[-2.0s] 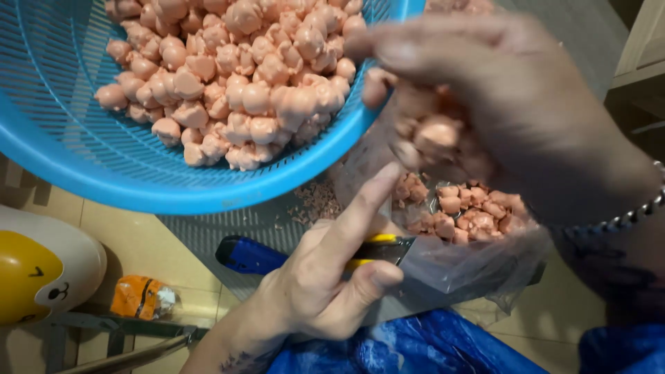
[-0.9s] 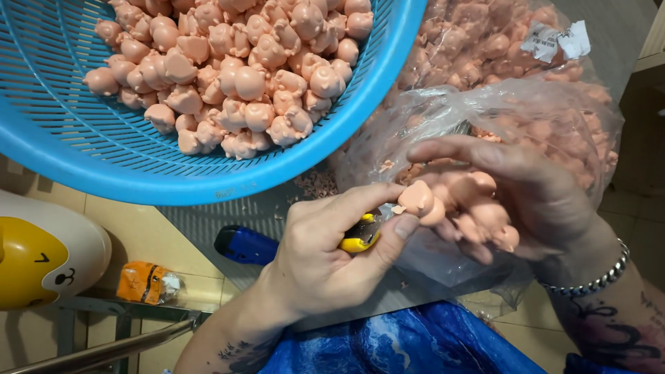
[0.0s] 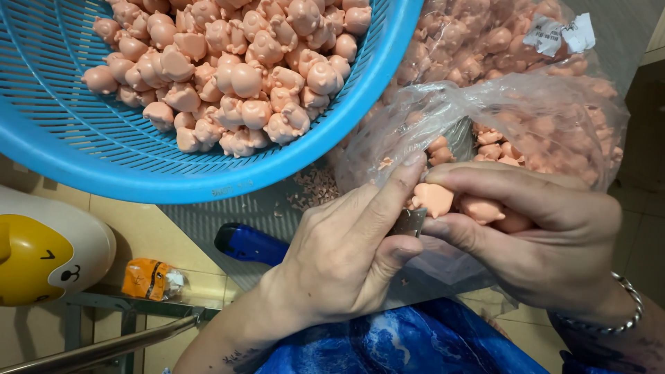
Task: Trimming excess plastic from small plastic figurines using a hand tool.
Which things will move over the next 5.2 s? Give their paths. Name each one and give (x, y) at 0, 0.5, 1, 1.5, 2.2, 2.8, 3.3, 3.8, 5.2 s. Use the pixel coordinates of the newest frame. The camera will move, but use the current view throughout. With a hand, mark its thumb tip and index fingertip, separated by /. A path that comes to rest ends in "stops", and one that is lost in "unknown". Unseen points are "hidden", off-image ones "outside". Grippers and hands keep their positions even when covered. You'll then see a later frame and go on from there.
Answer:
yellow utility knife: (405, 223) (401, 216) (410, 229) (410, 230) (413, 233) (413, 230) (413, 231) (403, 231) (394, 232)
peach plastic figurine: (431, 199) (429, 202) (437, 203) (439, 210) (441, 212) (440, 209) (439, 212) (432, 210) (429, 201)
left hand: (420, 245)/(413, 163) (412, 232)/(407, 155) (419, 249)/(420, 166) (421, 252)/(424, 170) (423, 254)/(429, 172) (418, 249)/(426, 169) (420, 249)/(428, 172) (403, 247)/(420, 174) (409, 254)/(398, 172)
right hand: (443, 227)/(447, 177) (435, 228)/(447, 186) (462, 205)/(428, 174) (461, 223)/(436, 180) (459, 222)/(433, 189) (458, 217)/(429, 183) (457, 223)/(430, 183) (451, 222)/(421, 182) (456, 202)/(424, 165)

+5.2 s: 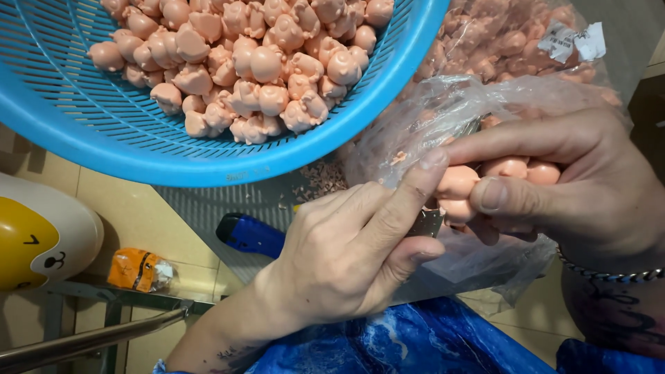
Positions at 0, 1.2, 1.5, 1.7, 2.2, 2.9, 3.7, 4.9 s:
yellow utility knife: (426, 221) (430, 229) (431, 229) (431, 227) (427, 220) (420, 238) (392, 210) (420, 199)
peach plastic figurine: (456, 193) (451, 205) (453, 203) (454, 203) (452, 200) (468, 105) (325, 35) (325, 35)
peach plastic figurine: hidden hidden hidden hidden hidden hidden (457, 148) (456, 174)
left hand: (440, 244)/(433, 161) (442, 251)/(439, 172) (439, 250)/(440, 170) (440, 248)/(442, 174) (432, 238)/(440, 173) (432, 250)/(434, 183) (385, 235)/(415, 156) (433, 220)/(440, 168)
right hand: (479, 197)/(447, 159) (478, 214)/(443, 172) (480, 212)/(444, 170) (477, 212)/(443, 171) (475, 206)/(443, 172) (500, 114)/(467, 68) (480, 160)/(443, 113) (452, 211)/(463, 155)

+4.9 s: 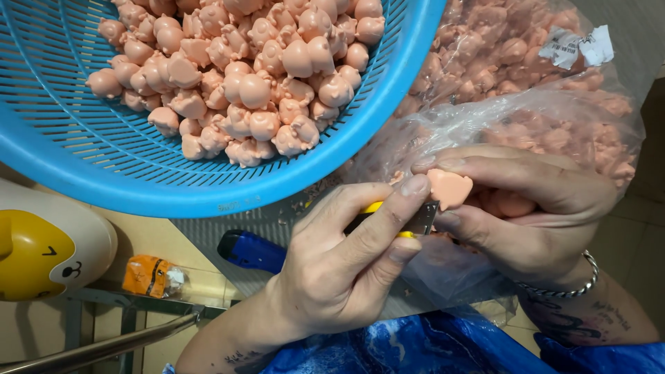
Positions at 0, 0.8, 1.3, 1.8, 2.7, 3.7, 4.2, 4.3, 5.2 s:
yellow utility knife: (403, 220) (407, 228) (415, 223) (415, 221) (404, 229) (393, 231) (389, 242) (381, 241) (383, 222)
peach plastic figurine: (448, 188) (456, 182) (448, 185) (448, 189) (441, 186) (441, 175) (374, 13) stops
peach plastic figurine: hidden hidden hidden hidden hidden hidden (512, 137) (497, 152) (438, 179)
left hand: (417, 242)/(422, 190) (414, 249)/(418, 188) (422, 246)/(431, 199) (420, 243)/(433, 203) (411, 249)/(418, 185) (403, 252)/(401, 173) (404, 269)/(399, 183) (401, 267)/(393, 184) (402, 246)/(390, 166)
right hand: (444, 225)/(454, 170) (478, 208)/(449, 164) (483, 196)/(450, 152) (477, 205)/(460, 153) (476, 191)/(436, 146) (471, 186)/(443, 134) (575, 50)/(444, 60) (557, 127)/(460, 101) (460, 196)/(441, 163)

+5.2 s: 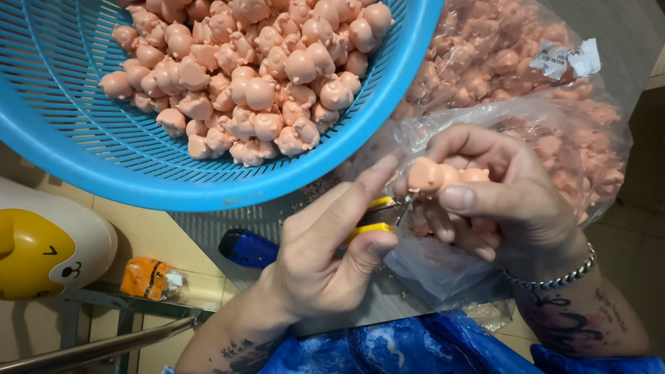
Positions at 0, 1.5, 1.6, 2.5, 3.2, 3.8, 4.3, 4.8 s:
yellow utility knife: (379, 215) (399, 204) (396, 205) (409, 217) (404, 223) (374, 225) (383, 215) (393, 215)
peach plastic figurine: (431, 178) (436, 176) (440, 172) (437, 190) (436, 196) (363, 56) stops
peach plastic figurine: hidden hidden hidden hidden hidden hidden (448, 153) (438, 181)
left hand: (397, 237)/(386, 164) (404, 224)/(408, 176) (400, 224)/(401, 173) (413, 238)/(413, 186) (407, 245)/(420, 186) (389, 247)/(380, 163) (394, 239)/(390, 166) (403, 238)/(399, 173)
right hand: (451, 194)/(435, 163) (436, 207)/(439, 157) (458, 194)/(443, 148) (465, 201)/(436, 157) (469, 201)/(435, 160) (469, 2)/(407, 23) (456, 192)/(429, 107) (435, 209)/(429, 157)

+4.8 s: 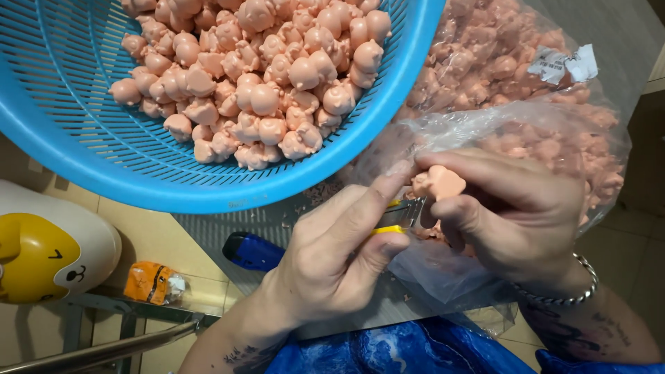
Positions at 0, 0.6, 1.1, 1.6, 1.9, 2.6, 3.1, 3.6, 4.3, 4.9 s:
yellow utility knife: (395, 217) (402, 217) (401, 216) (405, 226) (408, 227) (409, 230) (410, 229) (409, 235) (368, 241) (390, 236)
peach plastic figurine: (439, 184) (439, 201) (442, 171) (444, 197) (442, 198) (442, 200) (442, 202) (444, 214) (366, 74) (403, 127)
left hand: (405, 239)/(401, 176) (409, 237)/(417, 195) (407, 238)/(408, 179) (411, 246)/(413, 185) (412, 251)/(416, 188) (412, 251)/(415, 187) (411, 250)/(416, 189) (408, 253)/(422, 199) (383, 264)/(377, 187) (408, 256)/(386, 177)
right hand: (436, 212)/(431, 160) (437, 227)/(431, 173) (447, 192)/(434, 127) (461, 210)/(428, 164) (462, 212)/(424, 165) (468, 214)/(427, 166) (454, 213)/(429, 164) (458, 229)/(428, 175) (378, 95)/(366, 39) (444, 113)/(392, 89)

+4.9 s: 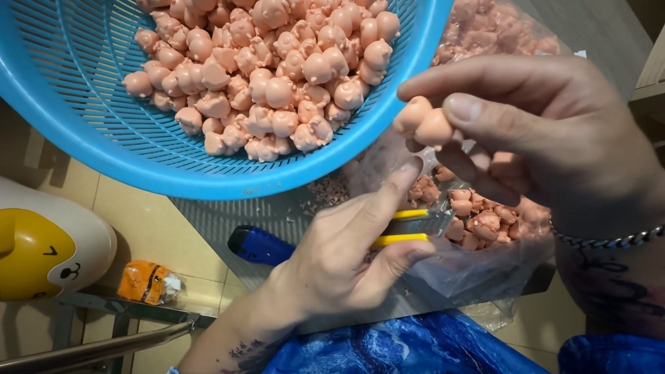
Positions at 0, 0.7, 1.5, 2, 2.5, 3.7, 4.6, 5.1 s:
yellow utility knife: (410, 226) (409, 236) (430, 238) (420, 206) (421, 208) (424, 211) stops
peach plastic figurine: (506, 166) (476, 120) (459, 169) (451, 180) (451, 187) (450, 172) (451, 184) (451, 188)
left hand: (427, 246)/(407, 170) (424, 260)/(415, 187) (435, 263)/(447, 197) (424, 226)/(423, 177) (428, 233)/(429, 185) (434, 235)/(429, 166) (431, 233)/(429, 172) (428, 234)/(431, 176)
right hand: (466, 109)/(414, 86) (509, 138)/(468, 11) (479, 185)/(460, 140) (455, 208)/(443, 155) (454, 215)/(448, 164) (482, 170)/(446, 137) (484, 181)/(446, 154) (483, 184)/(445, 156)

